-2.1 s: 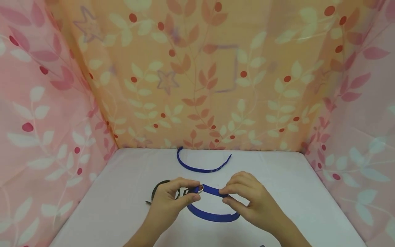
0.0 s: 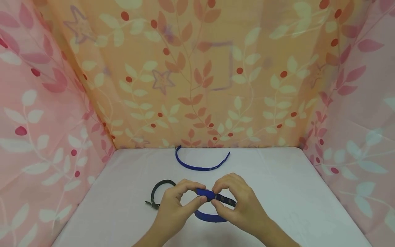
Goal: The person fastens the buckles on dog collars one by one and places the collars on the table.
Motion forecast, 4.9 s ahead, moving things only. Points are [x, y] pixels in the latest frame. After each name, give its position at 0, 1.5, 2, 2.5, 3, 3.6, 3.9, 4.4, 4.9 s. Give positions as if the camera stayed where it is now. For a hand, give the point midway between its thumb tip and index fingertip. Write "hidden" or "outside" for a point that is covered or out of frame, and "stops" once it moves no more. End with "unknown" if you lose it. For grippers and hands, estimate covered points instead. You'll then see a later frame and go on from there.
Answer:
blue dog collar: [214, 205] [208, 204] [205, 204] [205, 208] [202, 205] [208, 202] [209, 202] [209, 198] [209, 196]
left hand: [205, 193] [208, 194] [205, 195] [208, 198] [205, 195] [201, 191] [199, 190] [184, 179] [205, 194]
right hand: [213, 198] [218, 191] [220, 193] [218, 200] [213, 198] [214, 193] [215, 194] stops

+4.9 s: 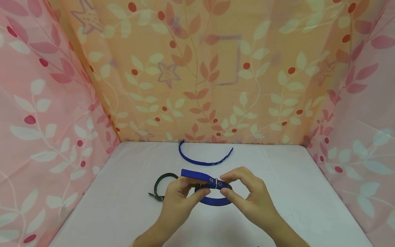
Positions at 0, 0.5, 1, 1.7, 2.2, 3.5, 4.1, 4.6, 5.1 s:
blue dog collar: [212, 190] [210, 191] [211, 192] [212, 193] [212, 198] [211, 201] [209, 191] [214, 185] [215, 183]
left hand: [208, 188] [209, 188] [212, 188] [212, 185] [215, 194] [216, 196] [204, 187] [200, 182] [198, 180]
right hand: [221, 186] [220, 189] [220, 189] [220, 187] [220, 188] [223, 198] [222, 191] [227, 191] [228, 188]

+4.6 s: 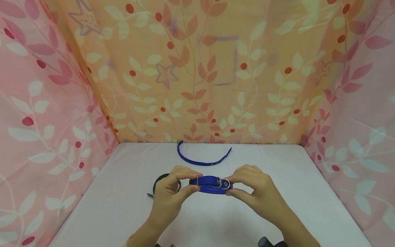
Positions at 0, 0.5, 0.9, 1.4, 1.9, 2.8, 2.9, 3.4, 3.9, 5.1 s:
blue dog collar: [212, 185] [212, 183] [212, 181] [214, 179] [213, 178] [218, 178] [218, 176] [216, 169] [214, 172] [212, 184]
left hand: [198, 182] [196, 179] [194, 179] [192, 178] [193, 176] [200, 178] [199, 178] [200, 173] [201, 176] [200, 186]
right hand: [225, 190] [226, 187] [227, 186] [232, 183] [229, 184] [231, 182] [231, 180] [232, 170] [227, 174] [222, 185]

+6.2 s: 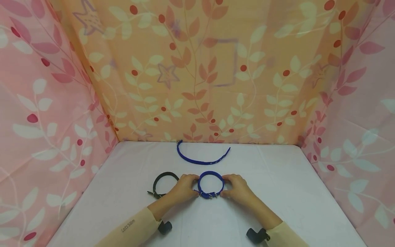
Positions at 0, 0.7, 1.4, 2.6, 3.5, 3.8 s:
left hand: [198, 188] [196, 172] [184, 149] [179, 150] [178, 147] [179, 142]
right hand: [221, 187] [223, 173] [224, 151] [227, 153] [228, 150] [229, 143]

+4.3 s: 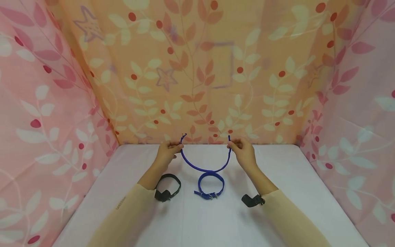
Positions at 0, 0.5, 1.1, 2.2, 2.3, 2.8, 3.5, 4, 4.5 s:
blue dog collar: [206, 171] [215, 182] [225, 196] [223, 193] [223, 194] [219, 193] [219, 194] [218, 197] [214, 193]
left hand: [181, 144] [188, 156] [200, 172] [200, 176] [200, 176] [204, 181] [207, 184] [212, 190] [204, 182]
right hand: [229, 142] [236, 152] [226, 174] [225, 182] [225, 183] [221, 186] [219, 187] [215, 191] [214, 184]

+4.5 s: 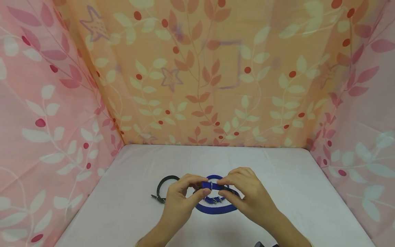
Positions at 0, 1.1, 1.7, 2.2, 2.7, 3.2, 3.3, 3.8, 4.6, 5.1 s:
left hand: [208, 186] [209, 189] [201, 183] [193, 177] [188, 173] [201, 182] [203, 184] [211, 185] [218, 195] [213, 192]
right hand: [218, 189] [216, 194] [218, 189] [220, 187] [220, 188] [215, 192] [215, 194] [219, 188] [225, 182] [229, 179]

